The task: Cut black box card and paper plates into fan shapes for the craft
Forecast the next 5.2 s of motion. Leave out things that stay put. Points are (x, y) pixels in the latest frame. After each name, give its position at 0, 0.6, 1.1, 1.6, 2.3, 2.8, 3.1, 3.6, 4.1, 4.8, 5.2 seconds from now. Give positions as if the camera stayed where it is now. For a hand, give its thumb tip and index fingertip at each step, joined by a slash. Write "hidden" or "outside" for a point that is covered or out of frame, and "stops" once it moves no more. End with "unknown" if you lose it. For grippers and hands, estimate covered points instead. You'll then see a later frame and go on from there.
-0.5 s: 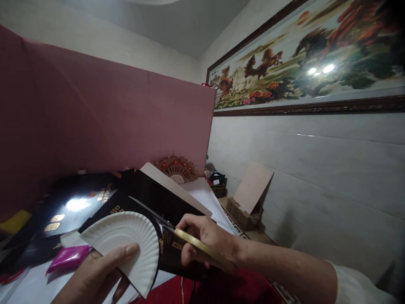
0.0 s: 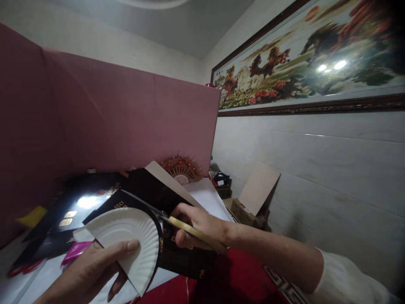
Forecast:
gold-handled scissors: (170, 220) (164, 211) (146, 196) (130, 186) (151, 177) (193, 207) (196, 207) (191, 211) (192, 212) (193, 210) (192, 213)
half paper plate with black card backing: (127, 241) (117, 239) (100, 220) (99, 212) (105, 200) (160, 210) (165, 210) (162, 215) (162, 217) stops
black box card with gold print: (170, 221) (170, 226) (156, 227) (148, 226) (148, 250) stops
left hand: (139, 238)/(133, 258) (125, 240)/(119, 258) (110, 220)/(104, 230) (102, 217)/(103, 210) (115, 202)/(106, 211) unknown
right hand: (167, 251)/(173, 226) (161, 238)/(165, 215) (138, 215)/(152, 201) (122, 199)/(135, 192) (143, 180)/(144, 182) (177, 219)/(187, 206) (183, 218)/(191, 207) (179, 220)/(188, 209) (179, 222)/(188, 209) stops

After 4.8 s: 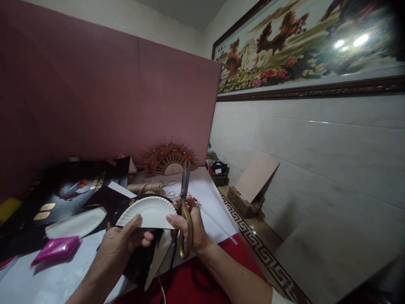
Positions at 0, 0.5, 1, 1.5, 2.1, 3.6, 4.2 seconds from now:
gold-handled scissors: (184, 204) (181, 208) (183, 204) (180, 209) (173, 208) (182, 209) (180, 211)
half paper plate with black card backing: (149, 213) (146, 215) (132, 215) (133, 217) (121, 218) (136, 218) (134, 221)
left hand: (148, 215)/(149, 224) (153, 219)/(159, 233) (145, 219)/(147, 226) (145, 220)/(149, 229) (150, 221)/(153, 231) (152, 221)/(159, 235) (152, 220)/(157, 242)
right hand: (169, 218)/(180, 203) (166, 220)/(177, 204) (172, 210)/(173, 205) (164, 222)/(171, 208) (164, 226)/(173, 208) (166, 223)/(175, 209) (162, 227)/(171, 212)

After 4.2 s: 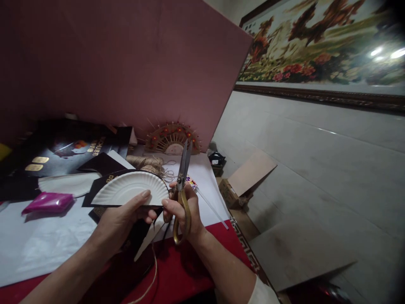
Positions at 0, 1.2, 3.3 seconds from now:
gold-handled scissors: (181, 188) (166, 216) (171, 219)
half paper plate with black card backing: (133, 189) (108, 183) (109, 188)
left hand: (151, 191)/(153, 213) (136, 187)/(132, 201) (136, 189)/(135, 207)
right hand: (162, 199)/(171, 187) (164, 231)/(156, 222) (161, 245)/(161, 224)

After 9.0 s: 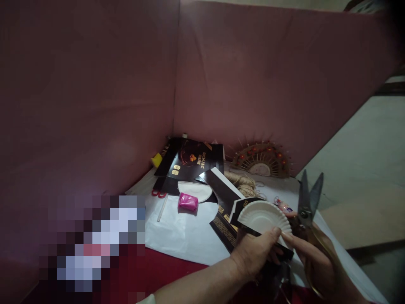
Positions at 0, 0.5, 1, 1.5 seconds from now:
gold-handled scissors: hidden (306, 214) (351, 230) (370, 246)
half paper plate with black card backing: (264, 220) (258, 206) (263, 196) (306, 223)
left hand: (281, 225)/(283, 250) (276, 218)/(280, 247) (284, 207)/(279, 222) unknown

